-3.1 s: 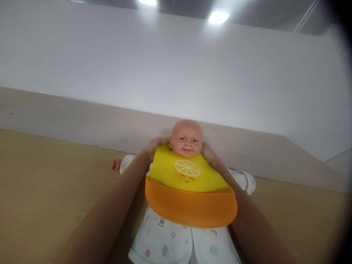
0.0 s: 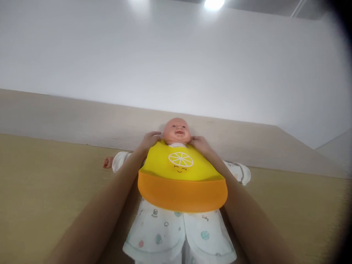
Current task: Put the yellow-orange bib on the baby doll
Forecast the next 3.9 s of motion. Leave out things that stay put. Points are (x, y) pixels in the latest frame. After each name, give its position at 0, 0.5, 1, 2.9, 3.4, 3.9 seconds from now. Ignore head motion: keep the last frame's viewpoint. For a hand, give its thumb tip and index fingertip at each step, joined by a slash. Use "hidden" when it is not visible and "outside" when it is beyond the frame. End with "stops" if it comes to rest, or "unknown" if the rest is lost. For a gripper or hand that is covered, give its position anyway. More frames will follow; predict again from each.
yellow-orange bib: (181, 176) (177, 171) (178, 170) (177, 175) stops
baby doll in white pajamas: (180, 199) (180, 199) (180, 199) (178, 192) (177, 201) (177, 199)
left hand: (162, 138)/(164, 136) (158, 140)/(160, 133) (146, 157)/(151, 159) unknown
right hand: (187, 143)/(185, 144) (194, 145)/(191, 143) (214, 169)/(215, 173) (257, 173)/(258, 181) (244, 203)/(246, 209) (224, 242)/(229, 242)

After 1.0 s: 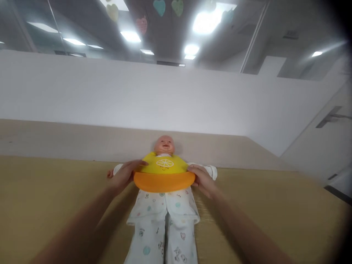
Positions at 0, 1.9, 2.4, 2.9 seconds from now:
right hand: (187, 168)/(189, 172) (220, 171)/(223, 177) (209, 190)/(212, 195) (198, 221)/(199, 218)

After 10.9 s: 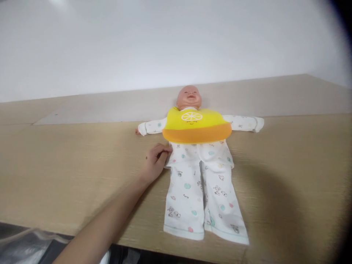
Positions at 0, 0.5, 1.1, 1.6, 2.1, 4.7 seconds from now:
left hand: (166, 152)/(172, 152) (166, 152)/(171, 149) (166, 150)/(167, 147) (169, 163)/(170, 158) (167, 158)/(161, 167) (166, 99)/(165, 102)

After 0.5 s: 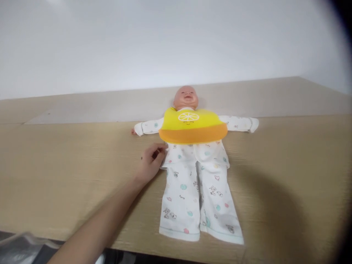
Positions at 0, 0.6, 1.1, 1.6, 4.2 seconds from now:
left hand: (163, 152)/(168, 149) (163, 151)/(163, 147) (165, 164)/(167, 159) (163, 159)/(157, 167) (163, 99)/(161, 102)

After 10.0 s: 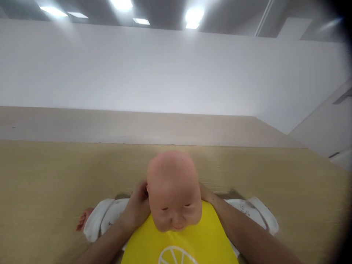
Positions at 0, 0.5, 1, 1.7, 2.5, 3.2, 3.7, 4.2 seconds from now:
yellow-orange bib: (179, 255) (179, 253) (179, 251) (181, 250) stops
left hand: (164, 200)/(160, 195) (161, 197)/(165, 188) (159, 186)/(163, 174) (159, 183)/(160, 169) (160, 186)/(165, 174) (161, 184)/(162, 174) (148, 178)/(144, 169) (147, 189)/(146, 175)

